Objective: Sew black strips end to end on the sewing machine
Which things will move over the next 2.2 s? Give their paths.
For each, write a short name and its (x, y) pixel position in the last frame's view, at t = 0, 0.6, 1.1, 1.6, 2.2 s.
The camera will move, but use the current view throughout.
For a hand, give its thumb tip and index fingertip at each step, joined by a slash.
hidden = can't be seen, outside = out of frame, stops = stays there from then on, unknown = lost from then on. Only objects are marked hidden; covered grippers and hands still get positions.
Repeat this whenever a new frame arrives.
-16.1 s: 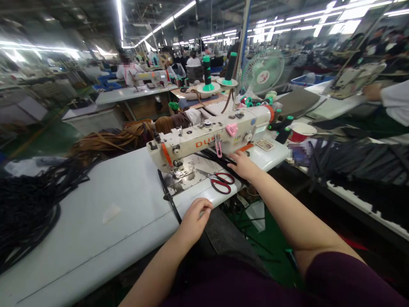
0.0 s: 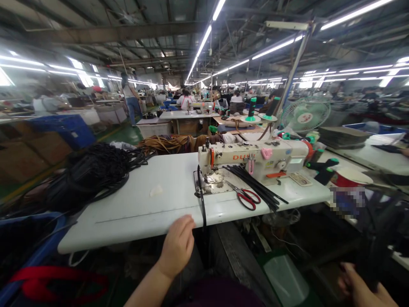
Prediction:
bunch of black strips: (373, 252) (278, 217) (252, 180) (245, 178) hidden
left hand: (188, 231)/(197, 223) (156, 216)/(153, 202) (141, 237)/(138, 218) (149, 206)/(143, 192) (191, 204)/(194, 199)
right hand: (348, 256)/(343, 266) (280, 224)/(277, 226) (254, 183)/(257, 182) (247, 182)/(247, 177) (246, 178)/(246, 176)

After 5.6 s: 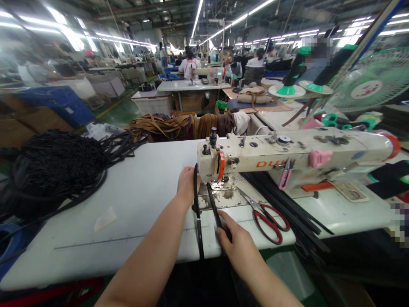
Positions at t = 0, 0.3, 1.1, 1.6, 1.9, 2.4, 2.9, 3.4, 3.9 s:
red-handled scissors: (265, 217) (265, 217) (323, 237) (341, 207) (334, 200) stops
bunch of black strips: hidden hidden hidden hidden hidden hidden (268, 187) (265, 238) (246, 262)
single black strip: (217, 216) (217, 226) (212, 203) (212, 199) (212, 200) hidden hidden hidden hidden
left hand: (200, 177)/(202, 178) (207, 200)/(211, 195) (206, 201)/(210, 196) (208, 202)/(210, 196) (210, 205)/(212, 196) (209, 201)/(212, 194) (212, 203)/(212, 195) (203, 202)/(213, 198) (202, 203)/(212, 198)
right hand: (220, 227)/(215, 210) (236, 224)/(232, 218) (335, 248)/(320, 221) (348, 213)/(334, 196) (336, 204)/(324, 195) (271, 197)/(279, 189) (273, 191)/(274, 189) (255, 223)/(252, 228) (244, 262)/(237, 268)

